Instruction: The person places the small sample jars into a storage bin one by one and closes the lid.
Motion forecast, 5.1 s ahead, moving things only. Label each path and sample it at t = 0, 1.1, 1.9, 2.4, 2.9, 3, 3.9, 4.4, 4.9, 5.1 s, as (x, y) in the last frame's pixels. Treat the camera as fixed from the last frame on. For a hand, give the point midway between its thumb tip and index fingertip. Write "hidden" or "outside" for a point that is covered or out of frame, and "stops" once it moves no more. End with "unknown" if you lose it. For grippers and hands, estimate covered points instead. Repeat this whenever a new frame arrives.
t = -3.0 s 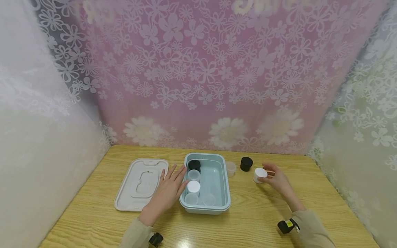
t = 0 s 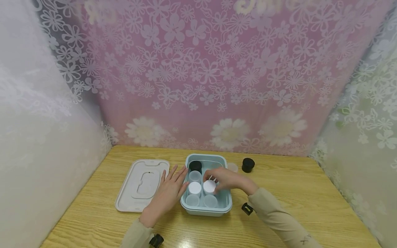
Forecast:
small translucent jar: (233, 168) (233, 168) (233, 168) (233, 169) (233, 167) (234, 165) (228, 154) (216, 161) (210, 173) (210, 174)
right hand: (214, 187) (221, 165) (239, 160) (235, 165) (236, 166) (238, 164) (232, 152) (218, 160) (212, 171) (212, 173)

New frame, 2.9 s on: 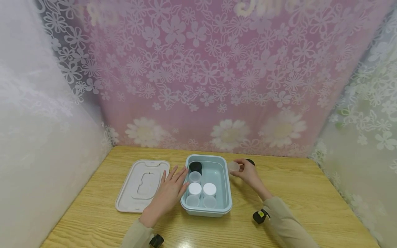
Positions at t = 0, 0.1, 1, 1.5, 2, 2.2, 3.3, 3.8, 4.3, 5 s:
small translucent jar: (233, 168) (234, 166) (228, 155) (216, 162) (210, 173) (210, 174) (210, 178) stops
right hand: (236, 166) (237, 165) (232, 153) (218, 161) (212, 172) (212, 173) (217, 167) (230, 156) (249, 153) (252, 162)

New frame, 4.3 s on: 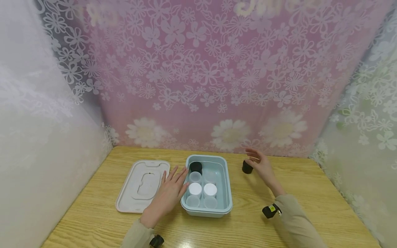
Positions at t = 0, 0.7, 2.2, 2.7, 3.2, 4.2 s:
small black jar: (247, 166) (249, 166) (221, 154) (213, 163) (211, 166) (210, 168)
right hand: (249, 153) (253, 162) (226, 152) (216, 161) (215, 165) (213, 166)

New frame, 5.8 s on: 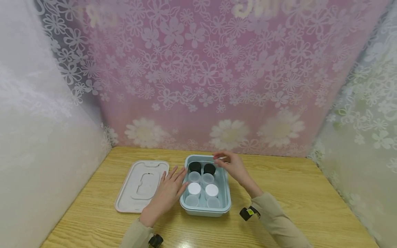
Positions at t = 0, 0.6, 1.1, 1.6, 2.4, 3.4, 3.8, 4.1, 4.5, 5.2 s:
white storage bin lid: (143, 186) (143, 186) (143, 186) (143, 186) (141, 186) (140, 169) (150, 162) (163, 162) (171, 160) (179, 158)
left hand: (192, 176) (180, 166) (149, 166) (123, 184) (121, 196) (118, 179) (128, 172) (140, 169) (149, 167) (157, 165)
right hand: (217, 158) (202, 162) (168, 180) (163, 202) (165, 204) (165, 183) (176, 175) (188, 169) (196, 167) (205, 166)

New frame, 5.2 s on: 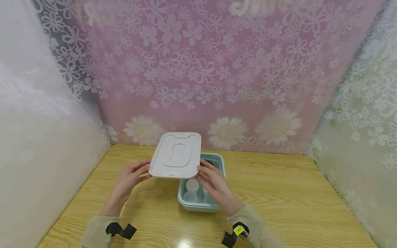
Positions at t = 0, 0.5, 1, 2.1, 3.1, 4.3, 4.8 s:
white storage bin lid: (177, 155) (184, 154) (195, 151) (202, 145) (201, 146) (200, 156) (200, 161)
left hand: (155, 162) (164, 163) (176, 160) (182, 155) (181, 155) (181, 152) (182, 155)
right hand: (203, 163) (210, 162) (221, 151) (228, 143) (228, 147) (228, 150) (229, 157)

